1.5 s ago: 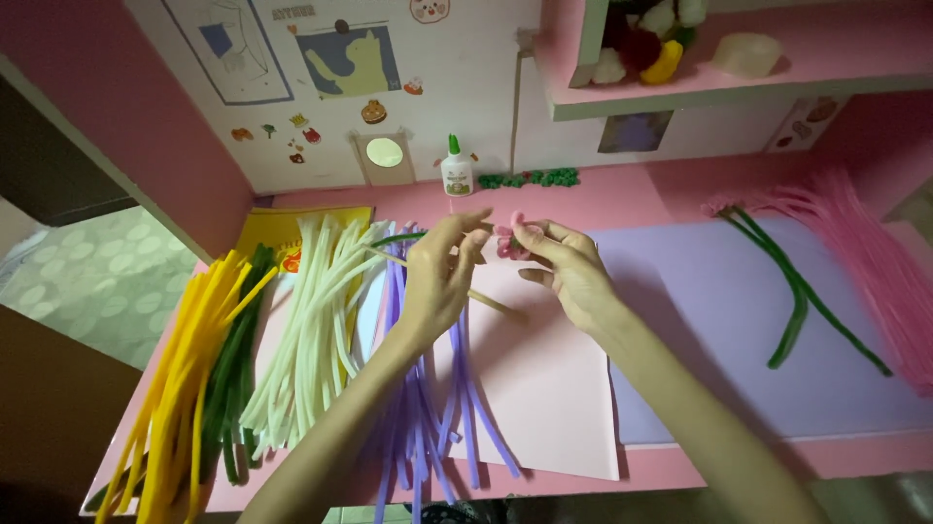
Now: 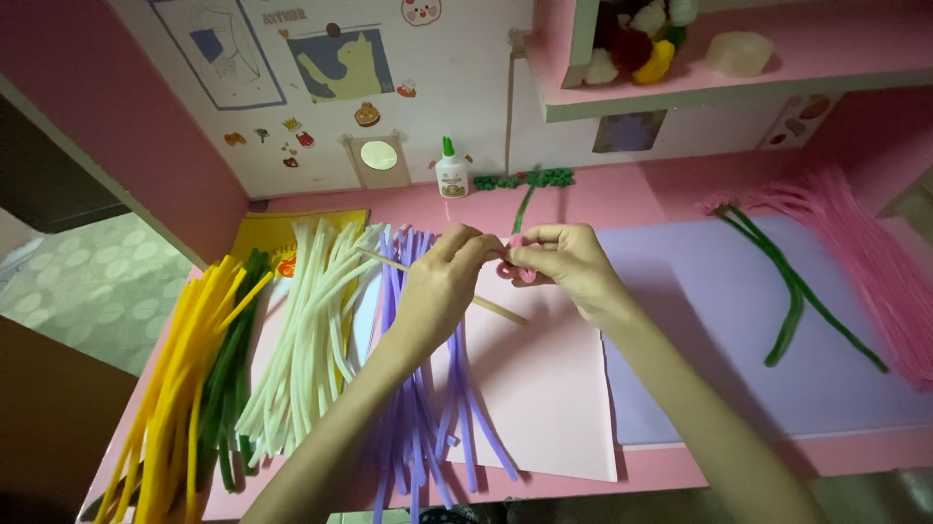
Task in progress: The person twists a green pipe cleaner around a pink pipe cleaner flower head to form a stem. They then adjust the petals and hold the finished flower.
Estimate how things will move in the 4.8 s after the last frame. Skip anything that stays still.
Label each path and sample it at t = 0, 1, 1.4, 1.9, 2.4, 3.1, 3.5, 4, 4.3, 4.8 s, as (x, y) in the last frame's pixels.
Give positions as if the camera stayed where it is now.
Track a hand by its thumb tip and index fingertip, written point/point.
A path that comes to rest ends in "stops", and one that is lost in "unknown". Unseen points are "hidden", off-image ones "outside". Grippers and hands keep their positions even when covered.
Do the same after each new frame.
left hand: (493, 249)/(502, 249) (480, 238)/(480, 246) (480, 236)/(493, 244) (492, 250)/(496, 235) (488, 252)/(496, 245) (498, 253)/(494, 236) (490, 245)/(491, 244) (494, 247)/(493, 233) (479, 245)/(491, 237) (475, 246)/(488, 241)
right hand: (508, 255)/(509, 252) (496, 248)/(495, 249) (507, 242)/(508, 237) (503, 240)/(498, 246) (504, 250)/(504, 259) (503, 246)/(498, 246) (495, 251)/(497, 255) (500, 230)/(507, 237) (500, 241)/(506, 246) (498, 238)/(502, 246)

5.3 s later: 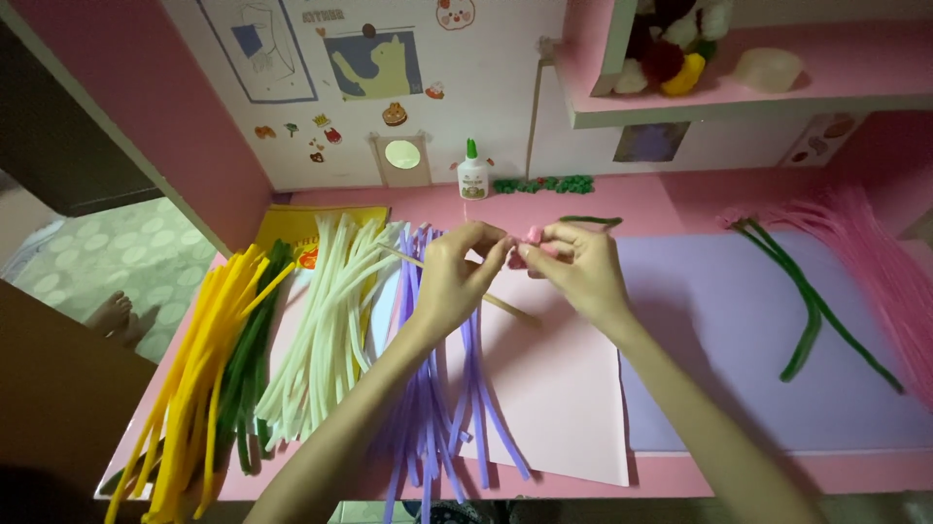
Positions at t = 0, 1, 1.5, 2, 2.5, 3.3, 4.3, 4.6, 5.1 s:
pink pipe cleaner flower with green stem: (528, 242) (532, 242) (538, 238) (535, 246) (532, 244) (519, 253) (542, 237) (540, 227) (537, 242)
left hand: (515, 244)/(513, 243) (515, 243)/(513, 242) (517, 244)/(515, 244) (516, 249)/(517, 245) (515, 240)/(514, 239) (519, 249)/(524, 246) (536, 255)/(537, 251) (519, 245)/(515, 219) (518, 241)/(513, 241)
right hand: (517, 248)/(521, 241) (524, 244)/(516, 242) (526, 243)/(522, 243) (527, 254)/(523, 254) (526, 243)/(516, 241) (524, 258)/(508, 255) (545, 233)/(540, 235) (538, 224)/(536, 211) (532, 250)/(526, 244)

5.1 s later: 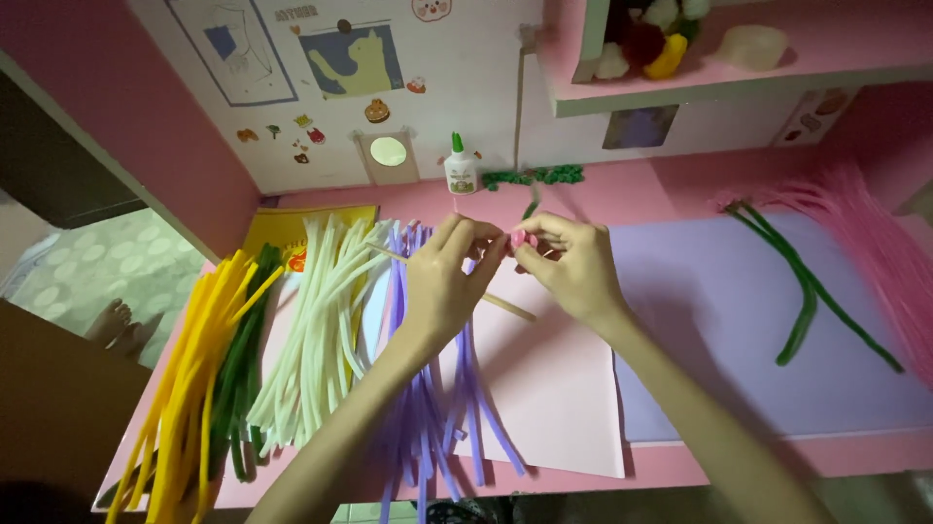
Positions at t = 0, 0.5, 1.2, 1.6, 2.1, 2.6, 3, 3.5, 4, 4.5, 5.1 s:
left hand: (502, 237)/(497, 237) (499, 237)/(498, 238) (503, 250)/(499, 236) (495, 233)/(489, 235) (490, 245)/(492, 256) (489, 247)/(494, 252) (489, 240)/(494, 250) (506, 237)/(504, 229) (497, 243)/(491, 246) stops
right hand: (517, 245)/(511, 239) (517, 235)/(512, 235) (516, 226)/(503, 221) (506, 240)/(505, 235) (515, 243)/(501, 235) (521, 237)/(511, 237) (515, 241)/(508, 238) (524, 225)/(512, 210) (513, 243)/(505, 236) (511, 246)/(505, 229) (513, 233)/(510, 219)

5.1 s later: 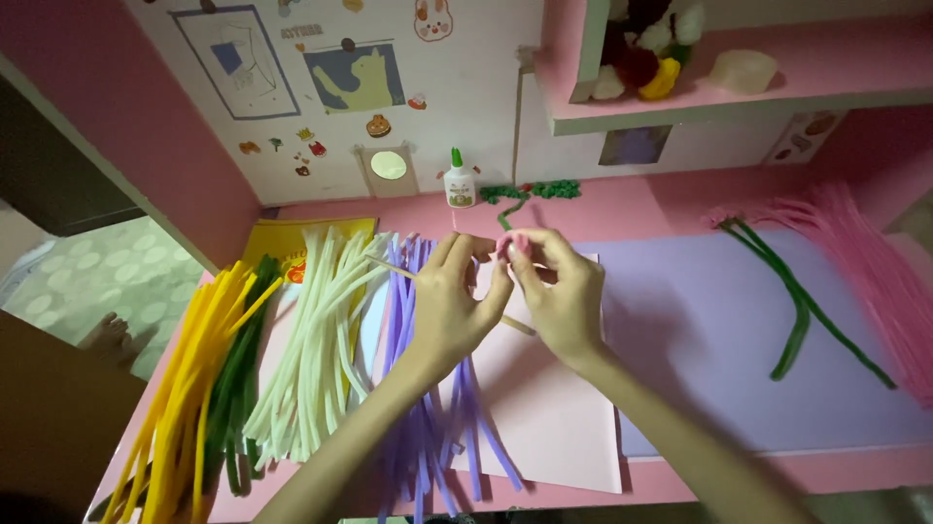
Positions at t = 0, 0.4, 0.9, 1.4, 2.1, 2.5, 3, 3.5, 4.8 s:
pink pipe cleaner flower with green stem: (512, 242) (503, 241) (502, 252) (508, 251) (511, 220) (530, 269) (534, 254) (525, 265) (528, 259)
left hand: (504, 262)/(495, 258) (491, 251)/(490, 252) (488, 264)/(491, 278) (502, 263)/(502, 246) (513, 221)/(529, 200) (510, 236)/(533, 231) (526, 262)/(519, 253) (514, 260)/(518, 260) (517, 249)/(523, 241)
right hand: (511, 247)/(508, 233) (507, 250)/(497, 239) (508, 260)/(498, 247) (525, 233)/(501, 221) (538, 244)/(540, 244) (526, 257)/(516, 253) (536, 242)/(528, 255) (526, 257)/(523, 268) (525, 257)/(525, 251)

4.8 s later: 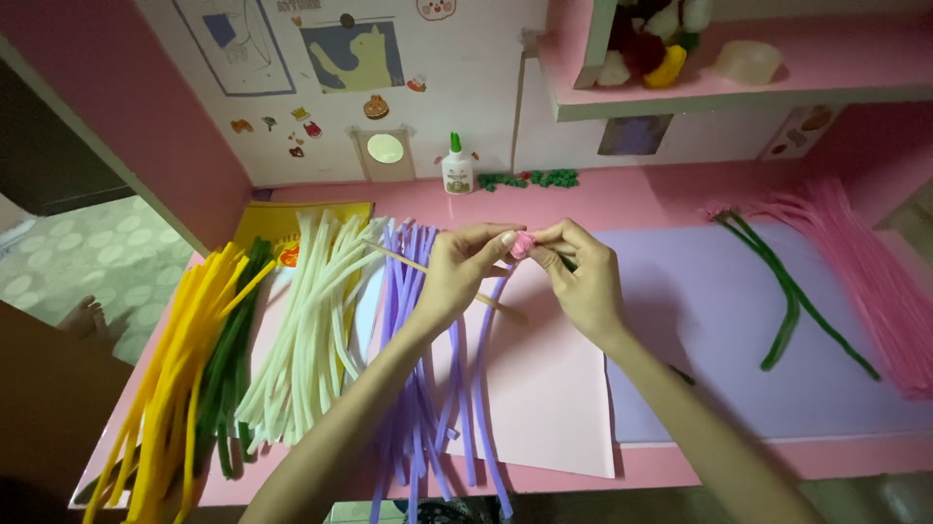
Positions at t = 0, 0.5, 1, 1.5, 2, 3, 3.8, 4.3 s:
pink pipe cleaner flower with green stem: (529, 246) (534, 236) (540, 254) (532, 251) (524, 256) (538, 249) (526, 251) (548, 245)
left hand: (518, 235)/(524, 227) (510, 226)/(518, 209) (527, 250)/(530, 219) (524, 246)/(519, 235) (522, 241)/(517, 246) (531, 244)/(530, 218) (536, 257)/(522, 227) (495, 221)/(513, 216)
right hand: (526, 243)/(527, 238) (541, 235)/(533, 226) (546, 250)/(535, 245) (540, 242)/(540, 250) (528, 251)/(527, 255) (543, 227)/(520, 251) (534, 249)/(524, 264) (543, 240)/(530, 236)

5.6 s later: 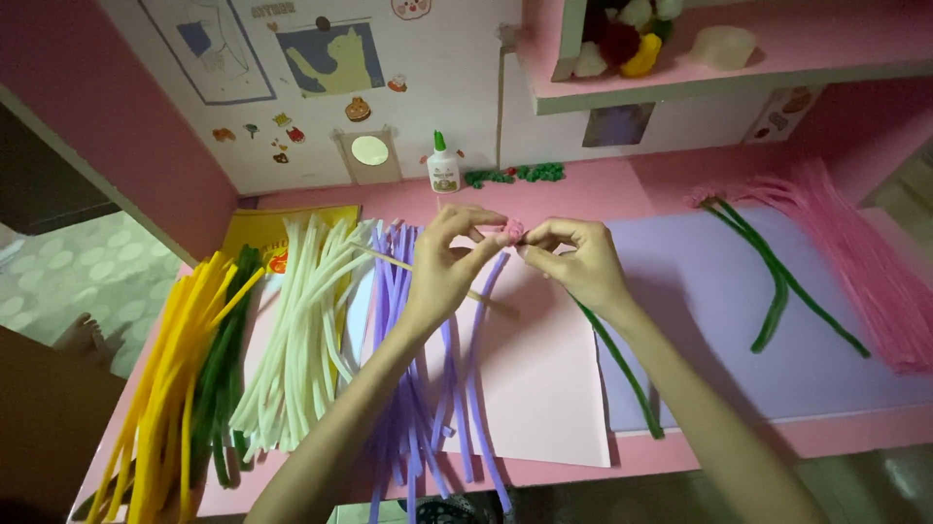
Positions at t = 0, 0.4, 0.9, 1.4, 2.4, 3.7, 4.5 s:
pink pipe cleaner flower with green stem: (519, 236) (516, 257) (513, 254) (516, 241) stops
left hand: (510, 238)/(503, 218) (500, 249)/(503, 243) (500, 240)/(506, 247) (504, 239)/(498, 221) (517, 244)/(517, 227) (490, 246)/(499, 239) (517, 255)/(503, 243)
right hand: (518, 254)/(518, 242) (510, 243)/(506, 244) (510, 239)/(501, 239) (510, 237)/(512, 221) (521, 244)/(512, 242) (501, 254)/(500, 247) (515, 235)/(501, 254)

